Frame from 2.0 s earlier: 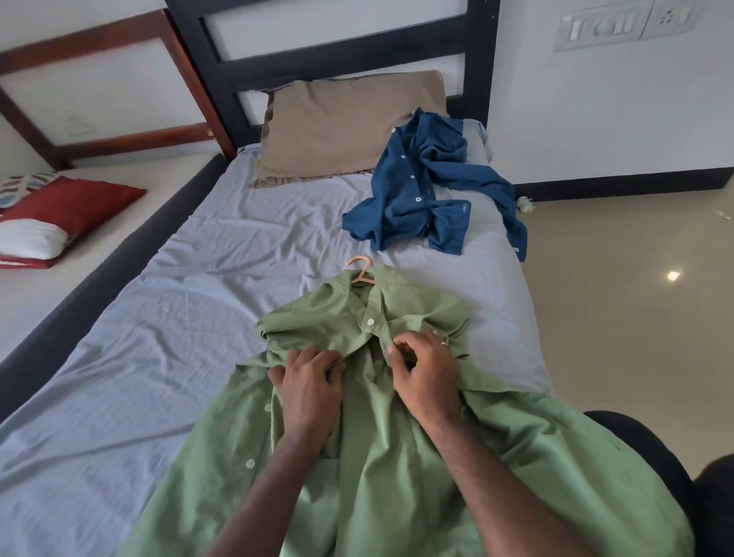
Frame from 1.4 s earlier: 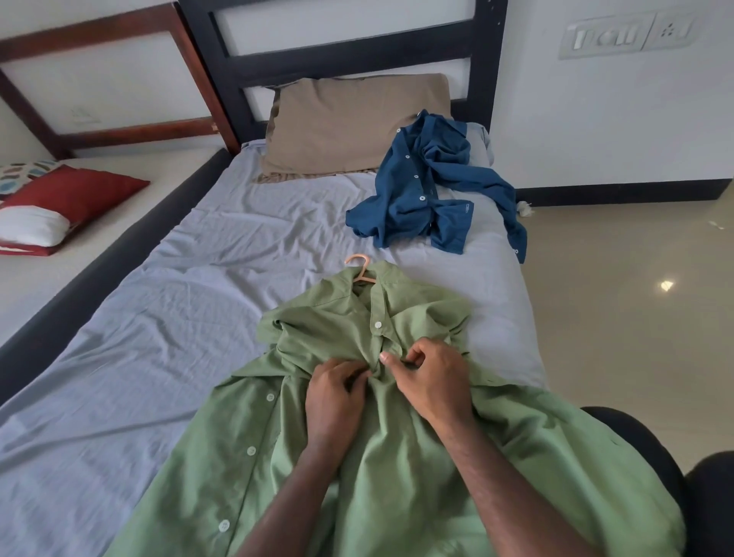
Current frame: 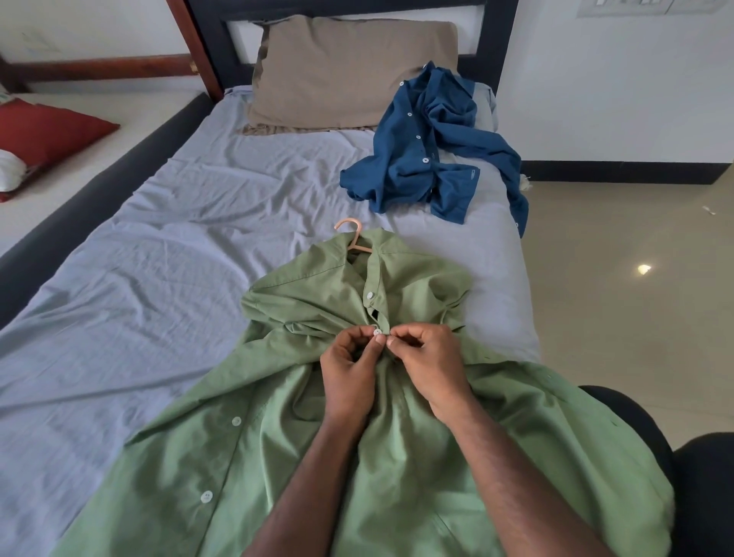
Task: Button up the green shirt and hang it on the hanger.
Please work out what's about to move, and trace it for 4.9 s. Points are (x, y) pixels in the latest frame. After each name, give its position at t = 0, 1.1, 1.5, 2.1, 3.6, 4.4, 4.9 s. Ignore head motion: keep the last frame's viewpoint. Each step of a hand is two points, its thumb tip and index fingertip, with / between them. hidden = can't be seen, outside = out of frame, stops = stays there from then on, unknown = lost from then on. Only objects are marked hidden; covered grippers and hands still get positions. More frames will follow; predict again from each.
green button-up shirt: (384, 402) (385, 402) (384, 404) (387, 403) (369, 400) (369, 406) (389, 433)
left hand: (378, 337)/(375, 333) (378, 335)/(384, 337) (375, 336)/(385, 341) (371, 335)/(382, 351) (344, 301)/(347, 299) (307, 351)/(312, 344) (377, 421)/(379, 417)
right hand: (385, 338)/(385, 335) (391, 332)/(388, 337) (387, 338)/(385, 338) (390, 338)/(388, 343) (399, 321)/(403, 325) (403, 347)/(406, 346) (398, 399)/(403, 389)

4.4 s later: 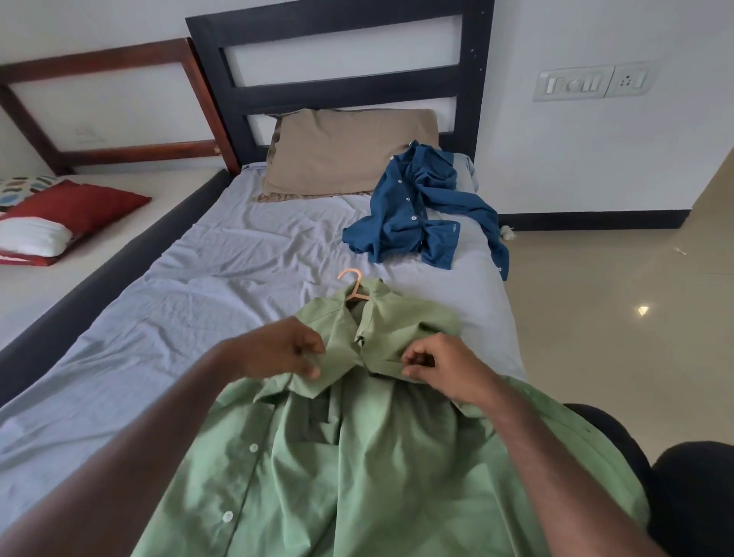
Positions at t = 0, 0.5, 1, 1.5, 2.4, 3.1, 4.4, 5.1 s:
green button-up shirt: (373, 425) (392, 452) (394, 459) (397, 458) (398, 462) (399, 465) (394, 471) (398, 475)
left hand: (318, 377)/(322, 370) (380, 439)/(382, 438) (388, 448)/(388, 442) (389, 428)/(389, 417) (393, 418)/(397, 414) (387, 417)/(392, 416) (384, 417)/(399, 421) (382, 409)/(397, 420)
right hand: (401, 373)/(403, 372) (398, 420)/(402, 411) (405, 410)/(416, 419) (410, 408)/(418, 418) (402, 409)/(409, 418) (409, 415)/(401, 422) (391, 413)/(397, 427) (394, 419)/(389, 410)

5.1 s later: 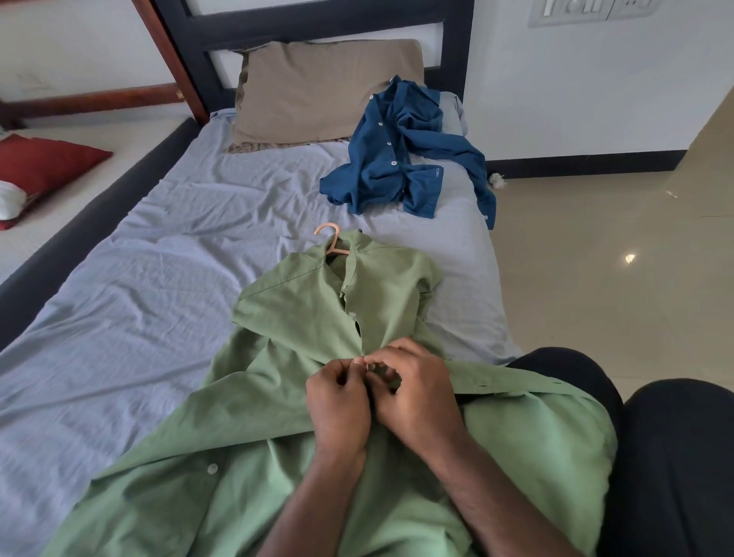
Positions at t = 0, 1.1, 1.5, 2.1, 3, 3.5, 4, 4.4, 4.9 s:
green button-up shirt: (373, 423) (371, 410) (368, 414) (362, 409) (353, 388) (366, 345) (360, 384) (351, 392) (361, 399)
left hand: (357, 360)/(373, 370) (364, 369)/(373, 377) (362, 376)/(373, 385) (353, 375)/(365, 374) (285, 300)/(297, 304) (286, 185)/(295, 183) (342, 359)/(343, 361) (344, 350)/(362, 345) (358, 361)/(359, 351)
right hand: (369, 370)/(363, 361) (376, 368)/(381, 377) (367, 367)/(376, 374) (373, 389)/(380, 366) (414, 310)/(417, 315) (379, 165)/(380, 175) (378, 352)/(379, 361) (373, 347)/(375, 360) (360, 350)/(363, 358)

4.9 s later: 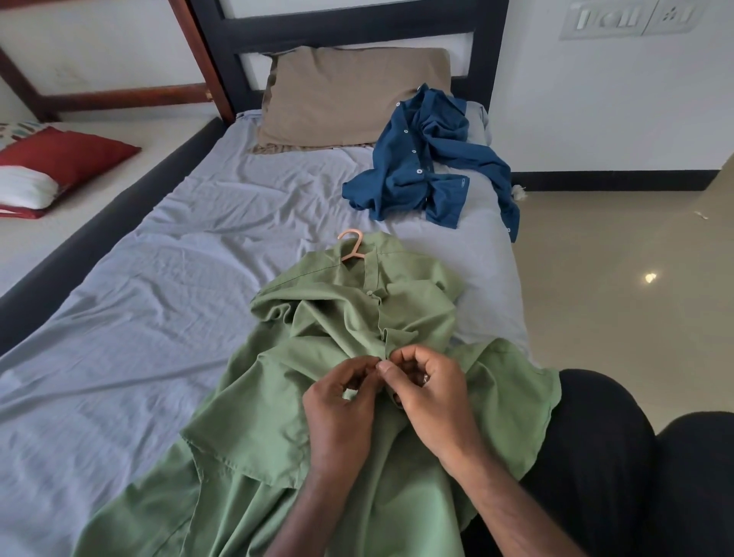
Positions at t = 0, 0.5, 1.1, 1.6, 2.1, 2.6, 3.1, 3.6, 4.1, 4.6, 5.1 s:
green button-up shirt: (381, 411) (373, 404) (379, 408) (376, 413) (381, 414) (376, 407) (376, 413) (359, 398) (354, 393) (392, 402) (397, 409)
left hand: (379, 371)/(382, 362) (362, 350)/(359, 346) (378, 361)/(381, 354) (373, 365)/(377, 365) (378, 361)/(390, 370) (373, 354)/(383, 355) (378, 398)/(361, 386) (353, 333)/(362, 320) (298, 299)/(297, 290) (399, 358)/(404, 341) (391, 353)/(397, 350)
right hand: (382, 361)/(385, 368) (396, 353)/(396, 366) (390, 359)/(384, 361) (384, 368)/(381, 365) (383, 369)/(386, 372) (383, 369)/(387, 360) (402, 354)/(405, 360) (395, 366)/(393, 355) (413, 364)/(413, 368) (407, 346)/(404, 354) (397, 351)/(394, 360)

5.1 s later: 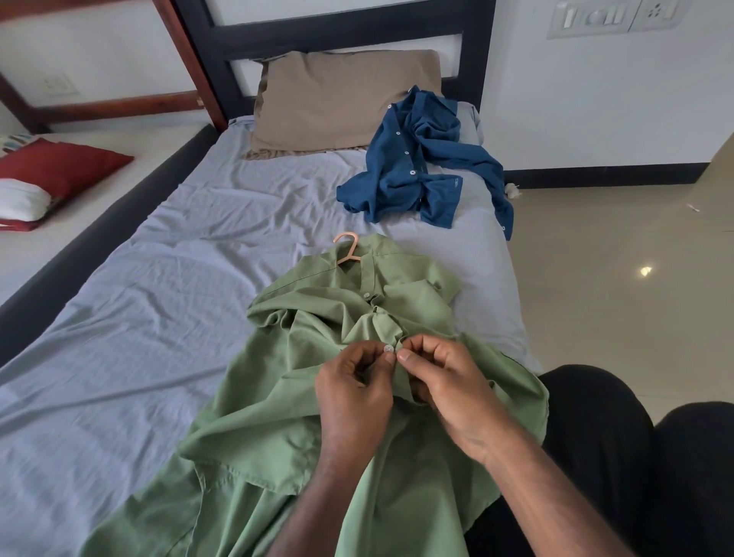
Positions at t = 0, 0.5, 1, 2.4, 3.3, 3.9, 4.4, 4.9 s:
green button-up shirt: (397, 411) (388, 408) (380, 410) (383, 411) (387, 424) (387, 410) (373, 400) (389, 399)
left hand: (389, 355)/(395, 352) (388, 352)/(391, 347) (378, 356)/(387, 356) (372, 346)/(381, 372) (371, 368)/(384, 389) (382, 359)/(395, 374) (366, 332)/(373, 332) (382, 378)/(382, 377)
right hand: (396, 352)/(393, 362) (395, 347)/(394, 355) (398, 359)/(383, 355) (381, 370)/(382, 357) (383, 375)/(386, 380) (388, 364)/(393, 374) (385, 368)/(394, 354) (417, 341)/(422, 350)

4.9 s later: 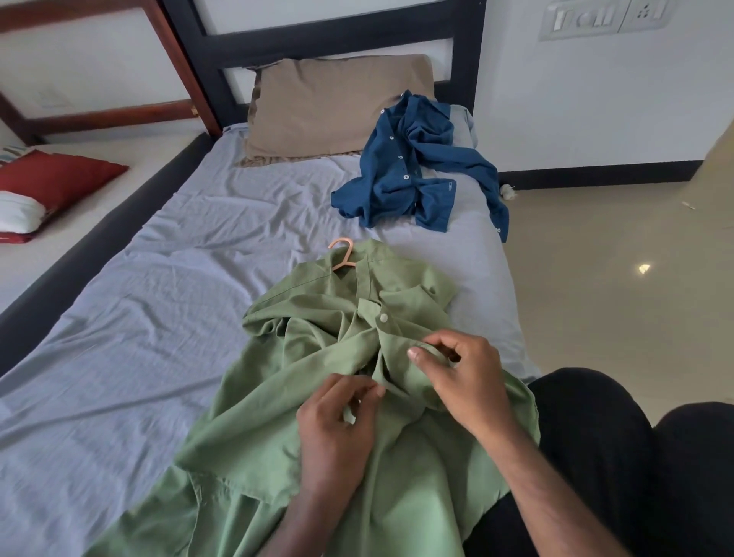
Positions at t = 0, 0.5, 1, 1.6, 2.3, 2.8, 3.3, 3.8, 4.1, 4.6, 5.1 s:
green button-up shirt: (384, 408) (361, 403) (358, 402) (355, 407) (378, 417) (377, 414) (385, 422) (382, 422) (374, 423) (379, 427) (374, 419)
left hand: (377, 387)/(377, 385) (345, 341)/(350, 333) (342, 350)/(345, 342) (337, 348)/(337, 347) (381, 364)/(384, 362) (370, 362)/(371, 363) (376, 373)/(376, 375) (373, 367)/(374, 368) (372, 376)/(380, 377) (382, 373)/(392, 378) (367, 370)/(380, 382)
right hand: (412, 348)/(417, 357) (423, 355)/(418, 356) (415, 362)/(404, 353) (403, 373)/(408, 376) (391, 360)/(393, 374) (394, 357)/(396, 368) (388, 363)/(390, 373) (387, 366)/(380, 369) (382, 380)/(376, 369) (383, 378)/(377, 374) (376, 379)/(376, 368)

